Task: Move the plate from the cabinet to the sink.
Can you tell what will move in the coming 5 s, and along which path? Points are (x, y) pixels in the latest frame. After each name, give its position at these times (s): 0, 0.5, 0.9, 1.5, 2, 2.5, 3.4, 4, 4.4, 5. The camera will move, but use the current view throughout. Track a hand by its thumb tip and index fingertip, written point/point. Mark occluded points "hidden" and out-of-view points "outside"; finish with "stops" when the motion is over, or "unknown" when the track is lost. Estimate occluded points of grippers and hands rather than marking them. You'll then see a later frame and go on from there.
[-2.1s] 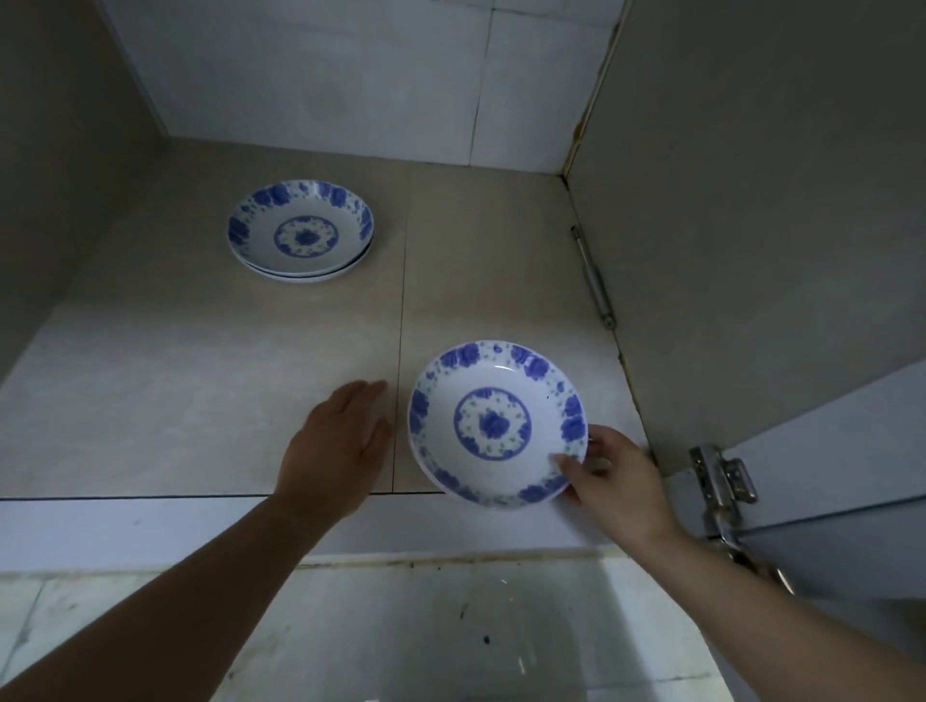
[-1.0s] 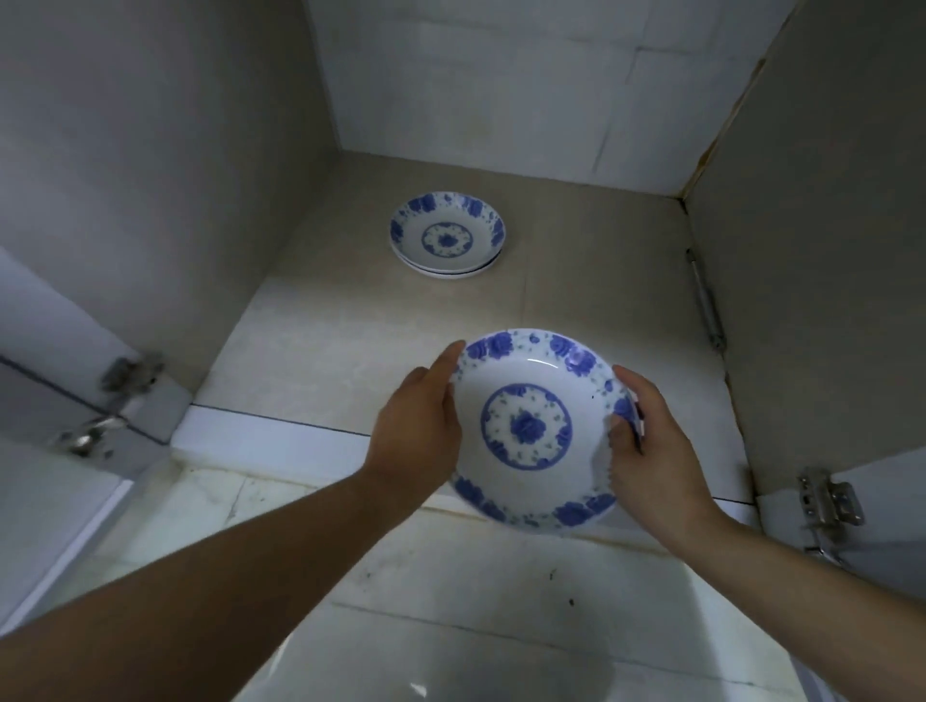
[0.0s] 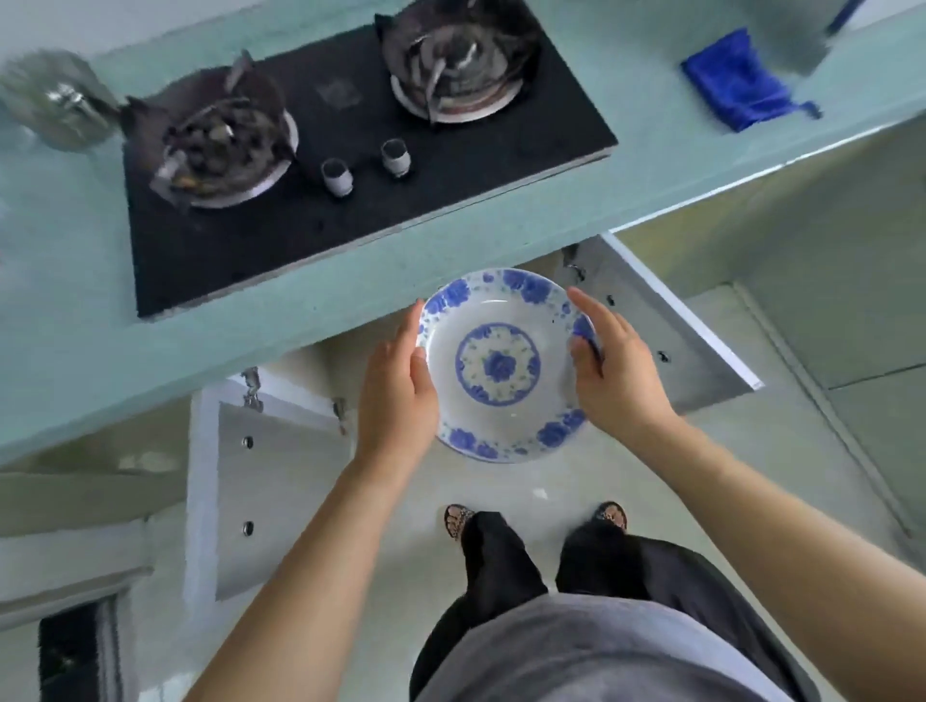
blue-and-white floral plate: (503, 365) outside hidden hidden hidden hidden hidden hidden hidden hidden
left hand: (415, 350)/(419, 298) outside outside unknown
right hand: (580, 334)/(571, 286) outside outside unknown

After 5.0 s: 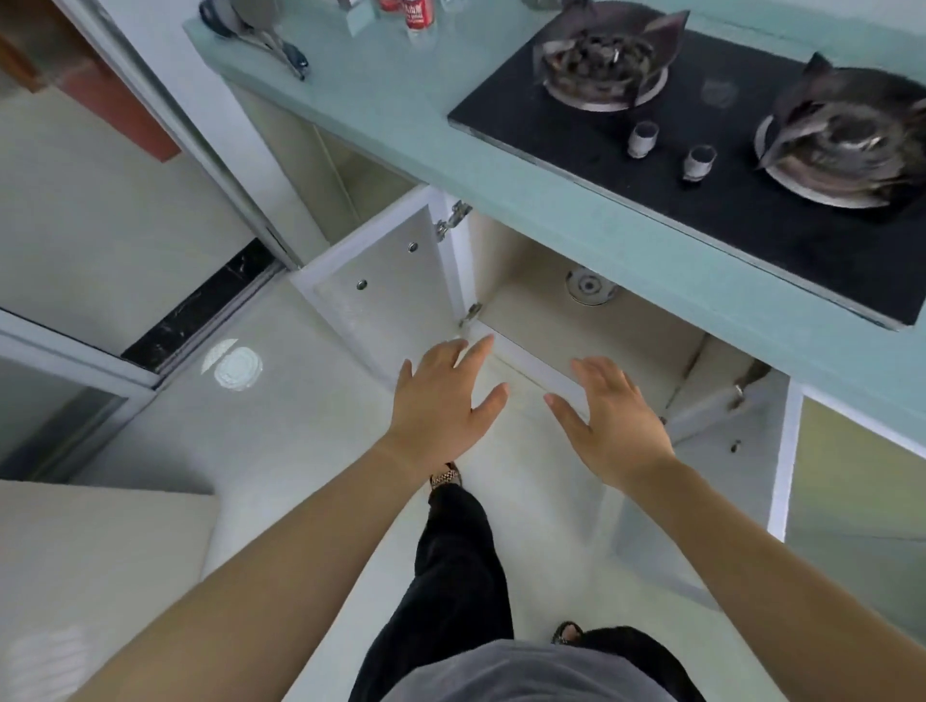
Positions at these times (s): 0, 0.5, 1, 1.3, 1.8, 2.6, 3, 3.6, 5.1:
stacked blue-and-white floral plates: (592, 284) (592, 284) (592, 284) (592, 284) (589, 285) (583, 349) (583, 353) (535, 357) hidden
left hand: (501, 382)/(487, 333) (471, 297)/(466, 272) (528, 331)/(528, 315) (551, 329)/(549, 315) (555, 324)/(554, 309) (545, 337)/(545, 325) (569, 335)/(571, 324) (512, 342)/(515, 329) unknown
right hand: (551, 390)/(573, 354) (501, 307)/(519, 295) (547, 344)/(556, 337) (571, 334)/(583, 329) (595, 300)/(605, 296) (594, 364)/(599, 356) (606, 350)/(614, 344) (560, 355)/(564, 341) unknown

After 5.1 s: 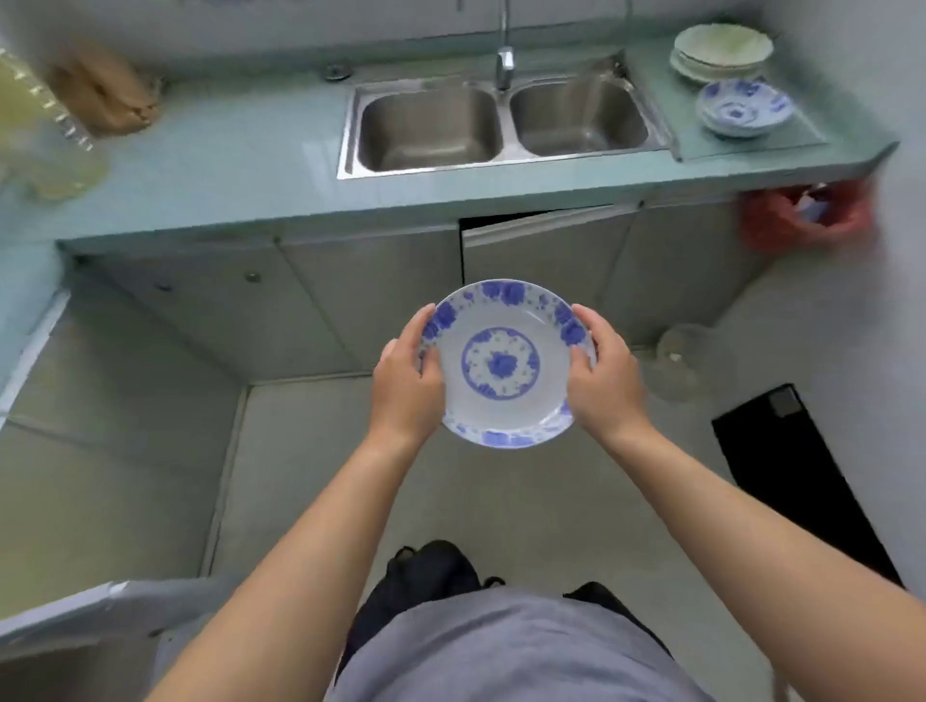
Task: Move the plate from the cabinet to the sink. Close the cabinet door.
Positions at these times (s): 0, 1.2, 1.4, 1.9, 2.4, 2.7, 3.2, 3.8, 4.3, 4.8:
stacked blue-and-white floral plates: (503, 363) (782, 77) (763, 79) (753, 89) (756, 81) (756, 81) hidden hidden hidden hidden
white-framed cabinet door: (123, 622) (123, 622) (123, 622) (123, 622) (123, 622) (123, 622) (123, 622) (123, 622) (123, 622) (145, 617)
left hand: (430, 345)/(435, 301) (734, 75)/(735, 57) (720, 79)/(720, 62) (716, 98)/(707, 79) (735, 93)/(716, 76) (681, 100)/(652, 85) (520, 249)/(460, 264) (187, 521)/(120, 564) outside outside
right hand: (577, 343)/(571, 306) (823, 73)/(814, 65) (799, 78)/(789, 70) (784, 88)/(783, 71) (766, 83)/(774, 68) (711, 75)/(704, 60) (533, 208)/(489, 203) (206, 444)/(149, 425) outside outside

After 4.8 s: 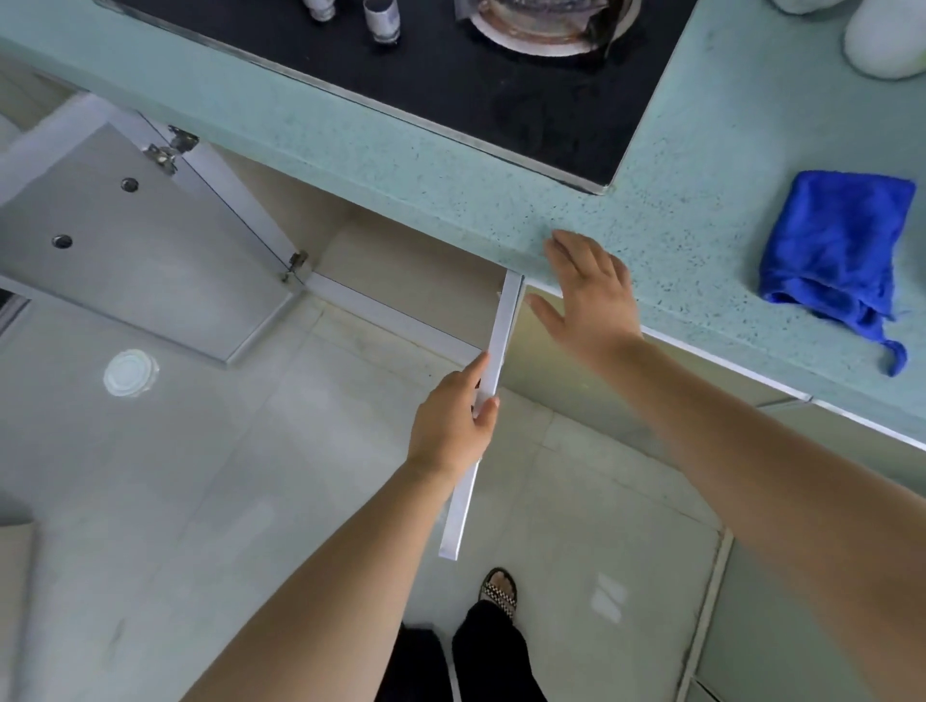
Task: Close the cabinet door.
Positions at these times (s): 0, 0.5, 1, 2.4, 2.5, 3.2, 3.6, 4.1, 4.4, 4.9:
white-framed cabinet door: (482, 410) (448, 367) (412, 323) (420, 295) stops
white-framed cabinet door: (137, 239) (137, 239) (137, 239) (137, 239) (137, 239) (137, 239) (137, 239) (137, 239) (163, 266) (186, 298)
left hand: (493, 395)/(484, 349) (402, 348)/(409, 334) (350, 251)/(350, 250) (106, 140)/(117, 125) (37, 132)/(59, 116) outside outside (58, 57)/(97, 53) stops
right hand: (533, 293)/(552, 242) (494, 276)/(515, 237) (423, 207)/(433, 185) (193, 125)/(252, 100) (92, 93)/(196, 94) (6, 46)/(61, 25) (51, 47)/(111, 47) (5, 109)/(62, 127) (19, 129)/(47, 134) (61, 151)/(78, 148)

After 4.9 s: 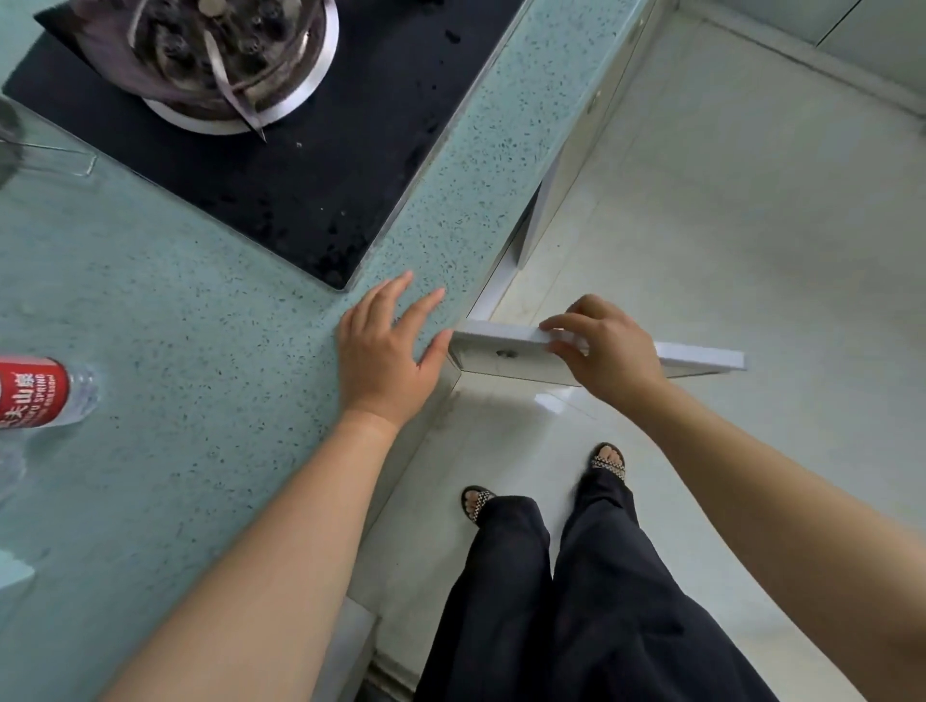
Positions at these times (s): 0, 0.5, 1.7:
white-framed cabinet door: (586, 359) (560, 279) (562, 178)
left hand: (441, 329)/(434, 292) (444, 316)/(439, 280) (562, 113)/(551, 84)
right hand: (551, 343)/(543, 328) (585, 253)/(582, 237) (582, 107)/(586, 95)

